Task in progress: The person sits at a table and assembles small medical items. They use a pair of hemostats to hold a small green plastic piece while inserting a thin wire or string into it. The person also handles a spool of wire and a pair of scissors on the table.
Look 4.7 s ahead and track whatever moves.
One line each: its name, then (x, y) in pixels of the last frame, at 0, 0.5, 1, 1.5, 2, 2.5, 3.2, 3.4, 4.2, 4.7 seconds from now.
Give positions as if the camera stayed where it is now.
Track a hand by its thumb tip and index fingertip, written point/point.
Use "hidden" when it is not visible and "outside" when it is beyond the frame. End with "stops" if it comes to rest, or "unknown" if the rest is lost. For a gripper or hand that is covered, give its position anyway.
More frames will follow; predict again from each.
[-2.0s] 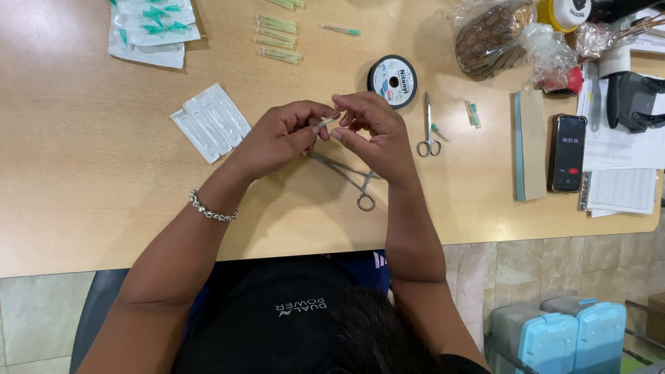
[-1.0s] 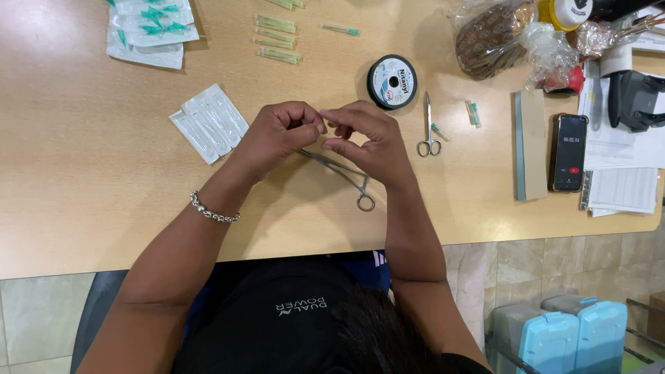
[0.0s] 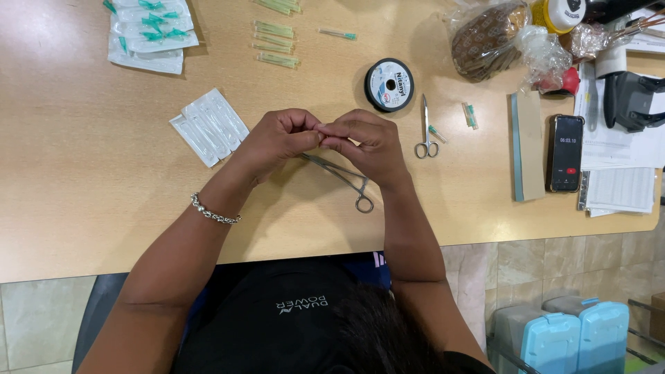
capped needle in yellowish sheath: hidden hidden (321, 127) (319, 126) (314, 101) (271, 77) stops
green-hub hypodermic needle: (344, 35) (344, 35) (344, 35) (344, 35) (344, 35) (328, 33) (312, 94) (307, 113) (316, 110) (321, 108)
clear plastic needle cap: (331, 32) (331, 32) (331, 32) (331, 32) (331, 32) (320, 31) (321, 81) (301, 115) (286, 99) (282, 106)
strip of white needle packets: (209, 127) (209, 127) (209, 127) (209, 127) (209, 127) (205, 129) (146, 96) stops
left hand: (323, 141)/(323, 138) (325, 134)/(327, 131) (317, 131)/(329, 124) (316, 131)/(326, 114) (260, 83)/(255, 60) (218, 107)/(187, 73) (261, 93)/(244, 51) (297, 114)/(298, 109) (272, 103)/(285, 89) (290, 122)/(285, 97)
right hand: (319, 140)/(321, 128) (325, 130)/(326, 124) (326, 125)/(329, 112) (324, 123)/(328, 111) (324, 105)/(323, 102) (332, 42)/(328, 37) (325, 88)/(319, 78) (310, 114)/(309, 106) (347, 97)/(339, 94) (327, 111)/(327, 104)

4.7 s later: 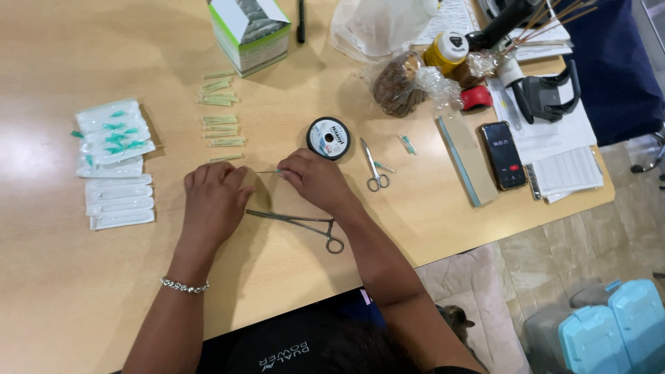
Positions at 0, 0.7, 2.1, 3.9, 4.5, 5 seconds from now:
clear plastic needle cap: (240, 179) (233, 192) stops
black spool of nylon line: (328, 138) (295, 148) (282, 166) (336, 200) (333, 146) (333, 146)
left hand: (252, 190)/(243, 170) (261, 179)/(249, 158) (208, 168)/(219, 167) (116, 151)/(93, 132) (307, 142)/(309, 145) (300, 131)/(297, 138)
right hand: (281, 173)/(281, 167) (278, 177)/(309, 123) (287, 174)/(287, 145) (313, 180)/(310, 183) (315, 128)/(327, 134) (377, 148)/(380, 141)

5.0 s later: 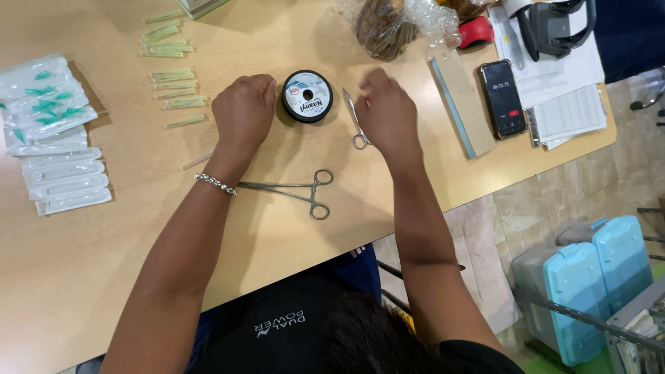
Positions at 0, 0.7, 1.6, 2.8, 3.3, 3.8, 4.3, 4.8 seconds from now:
small steel scissors: (357, 125) (356, 104) (351, 107) (350, 100) stops
white remote control: hidden hidden hidden hidden (522, 33) (580, 51) outside (321, 73)
left hand: (270, 84)/(268, 92) (267, 80)/(267, 89) (225, 69)/(228, 68) (237, 135)/(242, 133) (258, 211)/(265, 209) (251, 236)/(259, 233) (259, 212)/(268, 215) (318, 114)/(327, 116)
right hand: (360, 100)/(363, 90) (348, 133)/(350, 127) (349, 124)/(355, 117) outside (534, 32)/(552, 50) (553, 60)/(572, 74) outside (311, 78)/(311, 38)

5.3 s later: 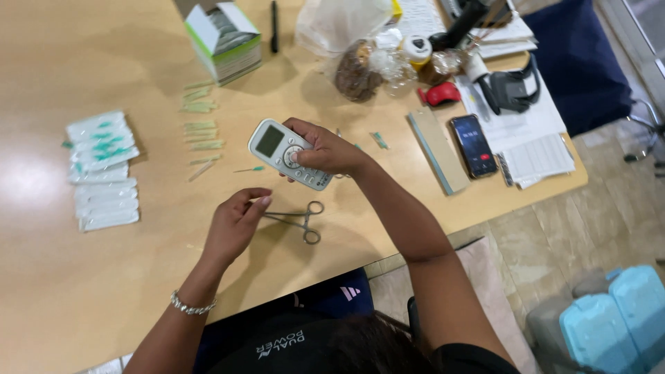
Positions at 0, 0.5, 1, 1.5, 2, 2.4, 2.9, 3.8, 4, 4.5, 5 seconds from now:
green-hub hypodermic needle: (253, 169) (253, 169) (253, 169) (253, 169) (253, 169) (221, 169) (168, 169) (161, 184) stops
white remote control: (291, 155) (363, 132) (400, 103) (393, 111) stops
left hand: (267, 197)/(270, 191) (210, 206)/(220, 200) (205, 202)/(212, 182) (201, 184)/(197, 174) (199, 186)/(198, 180) (236, 186)/(240, 174) (176, 173)/(179, 160) (173, 182)/(167, 181) (171, 183)/(165, 184) (170, 183)/(161, 178) (174, 183)/(167, 178)
right hand: (292, 159)/(272, 139) (364, 157)/(363, 117) (391, 118)/(406, 90) (237, 177)/(235, 166) (227, 174)/(227, 171) (300, 161)/(298, 151) (306, 63)/(306, 63) (214, 186)/(213, 184) (212, 187)/(212, 185) (207, 200)/(208, 198) (211, 198)/(210, 198)

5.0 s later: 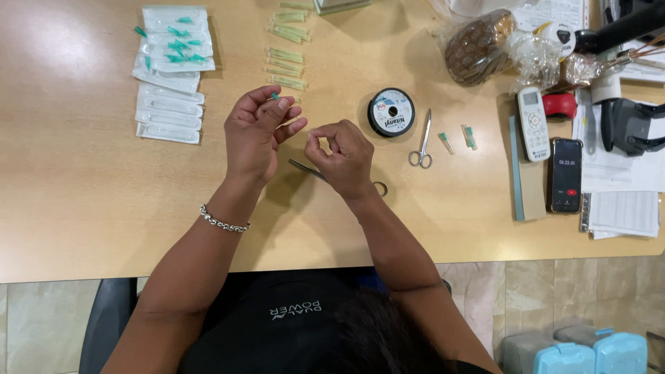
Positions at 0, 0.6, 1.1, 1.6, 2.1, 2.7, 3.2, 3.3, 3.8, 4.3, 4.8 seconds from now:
green-hub hypodermic needle: (277, 99) (280, 102) (281, 103) (282, 104) (282, 103) (282, 104) (280, 102) (281, 103) (263, 95) (272, 99) (279, 102)
left hand: (285, 101)/(278, 92) (287, 104)/(281, 95) (290, 105)/(282, 96) (291, 106)/(282, 97) (290, 105)/(282, 96) (291, 106)/(283, 97) (287, 103)/(279, 95) (289, 104)/(281, 96) (272, 94)/(260, 84) (280, 98)/(266, 86) (287, 103)/(270, 90)
right hand: (314, 133)/(315, 134) (314, 135)/(316, 137) (315, 136)/(318, 137) (314, 134)/(317, 136) (314, 135)/(317, 138) (314, 135)/(317, 136) (308, 128)/(309, 122) (307, 128)/(308, 120) (313, 129)/(322, 120) (304, 136)/(321, 117) (311, 131)/(319, 127)

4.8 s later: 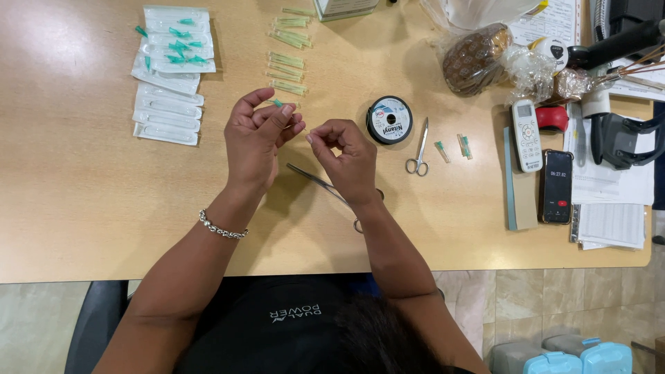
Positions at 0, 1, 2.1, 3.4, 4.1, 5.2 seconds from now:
green-hub hypodermic needle: (281, 107) (313, 128) (293, 110) (312, 132) (322, 141) (323, 143)
left hand: (289, 108)/(272, 94) (314, 132)/(309, 118) (298, 115)/(283, 99) (315, 132)/(309, 118) (324, 142)/(320, 130) (327, 143)/(323, 132)
right hand: (311, 136)/(319, 132) (314, 158)/(320, 123) (311, 158)/(311, 153) (434, 98)/(422, 105) (325, 127)/(323, 121) (327, 124)/(328, 118)

